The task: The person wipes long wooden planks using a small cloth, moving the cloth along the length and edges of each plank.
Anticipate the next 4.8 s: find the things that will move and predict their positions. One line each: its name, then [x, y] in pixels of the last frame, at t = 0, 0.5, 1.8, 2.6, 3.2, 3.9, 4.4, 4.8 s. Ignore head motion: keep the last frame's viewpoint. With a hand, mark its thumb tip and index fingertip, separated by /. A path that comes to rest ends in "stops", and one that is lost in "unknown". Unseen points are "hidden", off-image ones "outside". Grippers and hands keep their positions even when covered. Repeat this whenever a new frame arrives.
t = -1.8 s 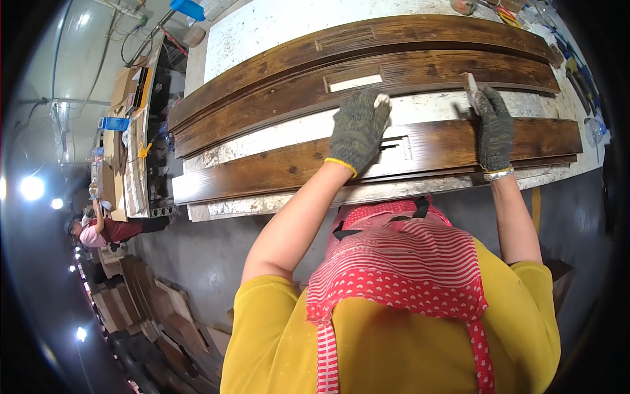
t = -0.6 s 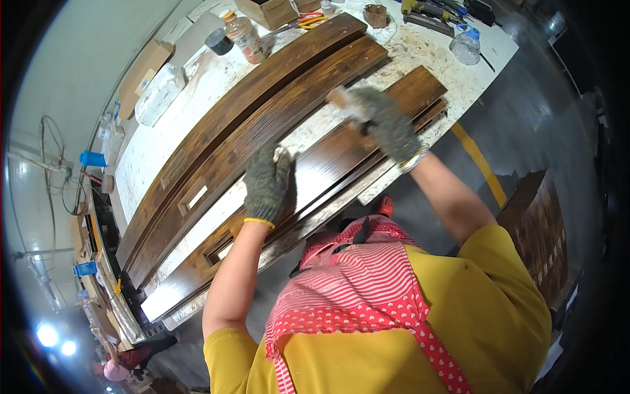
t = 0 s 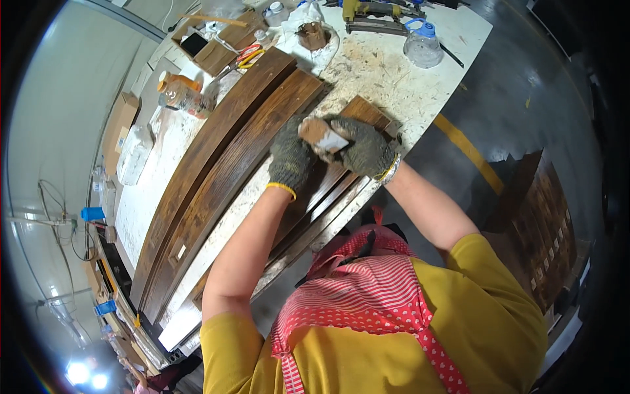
small stained white cloth: [303, 128] [345, 61] [172, 191] hidden hidden hidden hidden [212, 294]
flat scraper with brown putty: [323, 136] [423, 162] [415, 129] [309, 135] [313, 134] [316, 114] [289, 141] [297, 153]
long brown slotted wooden plank: [179, 252] [179, 252] [179, 252] [179, 252] [179, 252] [168, 269] [206, 292] [206, 292]
left hand: [318, 135]/[313, 123] [349, 54]/[344, 46] [181, 191]/[177, 185] [223, 264]/[219, 257] [197, 253]/[194, 255] [179, 262]/[179, 260] [214, 301]/[210, 294] [216, 296]/[195, 277]
right hand: [338, 137]/[322, 122] [443, 157]/[411, 148] [425, 128]/[400, 117] [321, 136]/[307, 129] [330, 132]/[310, 127] [345, 112]/[311, 116] [305, 138]/[293, 127] [297, 171]/[290, 151]

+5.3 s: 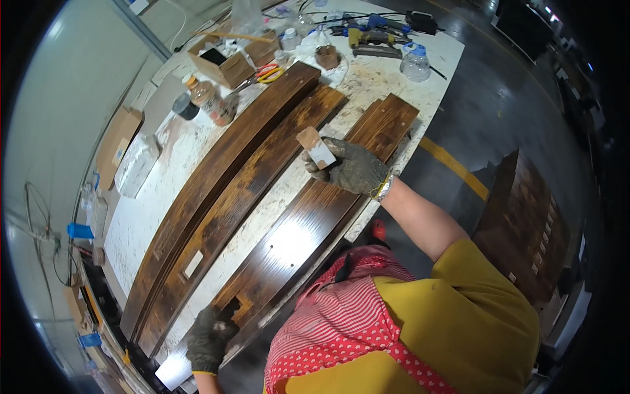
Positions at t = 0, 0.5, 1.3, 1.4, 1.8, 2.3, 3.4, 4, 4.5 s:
flat scraper with brown putty: [316, 148] [393, 74] [364, 68] [363, 66] [322, 50] [332, 54] [332, 46] [325, 49] [330, 58]
long brown slotted wooden plank: [232, 306] [249, 265] stops
thin metal strip tool: hidden hidden hidden hidden [278, 65] [280, 62] [290, 56] stops
left hand: [229, 329]/[208, 308] [245, 142]/[246, 128] [302, 66]/[299, 69] [299, 68]/[299, 69] [293, 60]/[291, 67] [293, 63]/[294, 67] [305, 53]/[301, 60] stops
right hand: [333, 141]/[310, 144] [404, 70]/[391, 72] [373, 69]/[364, 67] [370, 63]/[360, 64] [327, 52]/[325, 47] [336, 52]/[332, 55] [337, 38]/[333, 44] [325, 50]/[325, 48] [333, 57]/[330, 60]

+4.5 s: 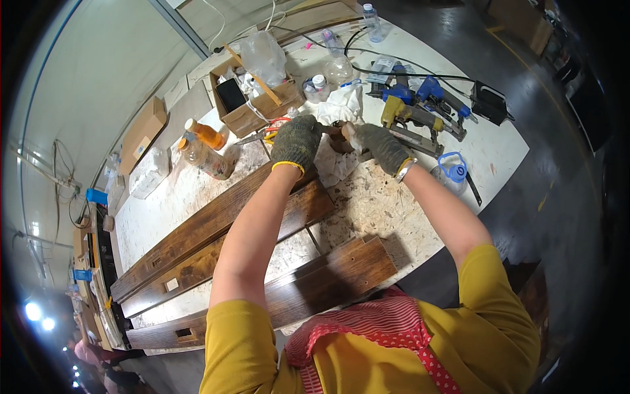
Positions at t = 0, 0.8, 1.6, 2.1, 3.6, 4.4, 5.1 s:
small stained white cloth: hidden hidden [257, 331] [220, 326] [171, 326] [160, 338] [162, 335]
flat scraper with brown putty: [350, 136] [387, 169] [392, 236] [418, 271] [333, 310] [301, 320] [296, 323]
long brown slotted wooden plank: [184, 333] [184, 333] [192, 342] [198, 324] [189, 317] [197, 304] [201, 300]
left hand: [318, 128]/[312, 131] [322, 139]/[318, 134] [269, 313]/[266, 307] [228, 314]/[225, 310] [170, 314]/[169, 309] [158, 325]/[160, 326] [159, 323]/[160, 324]
right hand: [352, 138]/[351, 136] [397, 181]/[388, 166] [402, 245]/[394, 224] [416, 284]/[422, 264] [329, 315]/[336, 306] [300, 323]/[304, 318] [290, 324]/[296, 321]

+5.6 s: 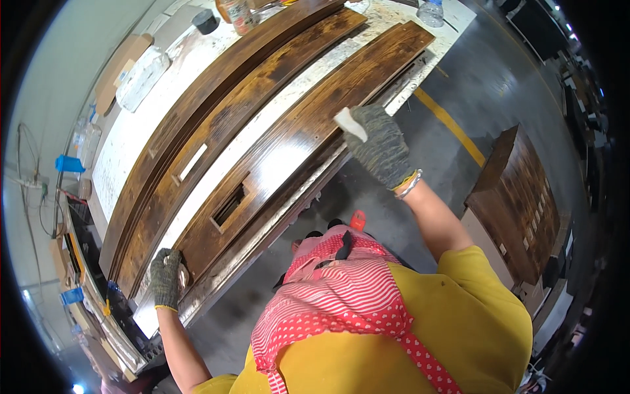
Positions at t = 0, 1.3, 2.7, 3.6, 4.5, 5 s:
small stained white cloth: [183, 276] [162, 309] [164, 305] [152, 322] [149, 319] [147, 319]
flat scraper with brown putty: [349, 124] [288, 196] [254, 224] [228, 252] [211, 281] [186, 297]
long brown slotted wooden plank: [229, 205] [247, 188] [255, 177] [256, 180] [231, 205] [223, 215]
left hand: [176, 253]/[177, 257] [153, 292]/[154, 294] [156, 291]/[156, 289] [149, 309]/[149, 309] stops
right hand: [342, 140]/[344, 120] [295, 195]/[295, 175] [257, 234]/[255, 216] [226, 268]/[225, 246] [214, 288]/[210, 274] [194, 301]/[191, 295]

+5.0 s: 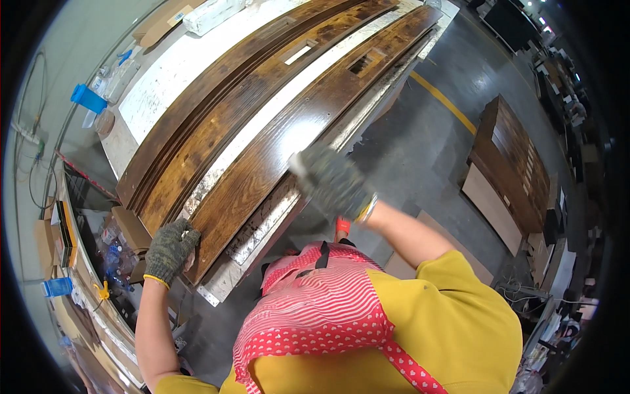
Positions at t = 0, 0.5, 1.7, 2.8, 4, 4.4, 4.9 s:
small stained white cloth: [190, 256] [190, 255] hidden [176, 266] [240, 245] hidden hidden
flat scraper with brown putty: [297, 164] [263, 205] [210, 286] [217, 251] [230, 115] [189, 285] [180, 262]
long brown slotted wooden plank: [365, 62] [364, 64] [333, 80] [342, 73] [345, 72] [330, 83] [305, 98]
left hand: [196, 235]/[188, 236] [196, 234]/[188, 233] [185, 246]/[177, 241] [183, 251]/[179, 242] [238, 244]/[222, 234] [243, 251]/[221, 239] [238, 253]/[221, 239]
right hand: [309, 168]/[311, 154] [272, 216]/[273, 200] [230, 297]/[216, 283] [241, 252]/[224, 245] [250, 113]/[235, 110] [188, 271]/[185, 283] [176, 249]/[175, 253]

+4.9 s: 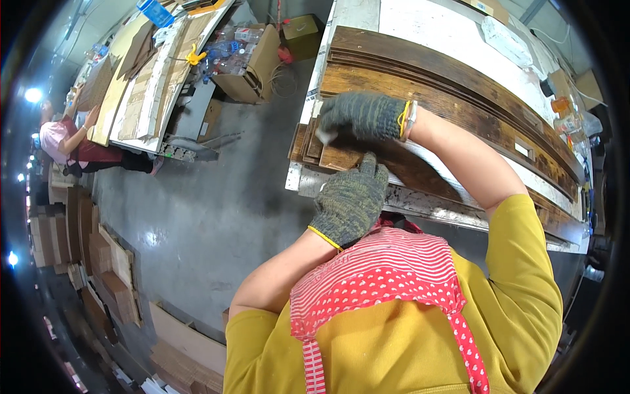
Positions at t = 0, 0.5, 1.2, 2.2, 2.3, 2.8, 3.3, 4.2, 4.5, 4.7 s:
small stained white cloth: hidden hidden hidden hidden hidden hidden hidden [360, 142] [248, 147] [269, 144]
flat scraper with brown putty: [325, 134] [354, 121] [372, 131] [448, 156] [483, 171] [521, 185] [547, 197] [523, 183] stops
long brown slotted wooden plank: [532, 205] [538, 210] [541, 210] [544, 211] [545, 211] [545, 210] [530, 209] [537, 212] [528, 207] [528, 209]
left hand: [375, 193]/[376, 169] [377, 190]/[379, 171] [373, 194]/[373, 173] [424, 180]/[420, 172] [427, 181]/[421, 172] [428, 179]/[421, 168] [398, 173]/[406, 166] [365, 156]/[364, 140] [261, 149]/[248, 137] [281, 145]/[266, 130]
right hand: [338, 125]/[332, 125] [358, 125]/[359, 121] [375, 134]/[383, 135] [456, 168]/[457, 164] [480, 186]/[485, 181] [520, 186]/[521, 188] [544, 200]/[546, 196] [527, 189]/[525, 179] [530, 188]/[528, 177] [533, 190]/[530, 180]

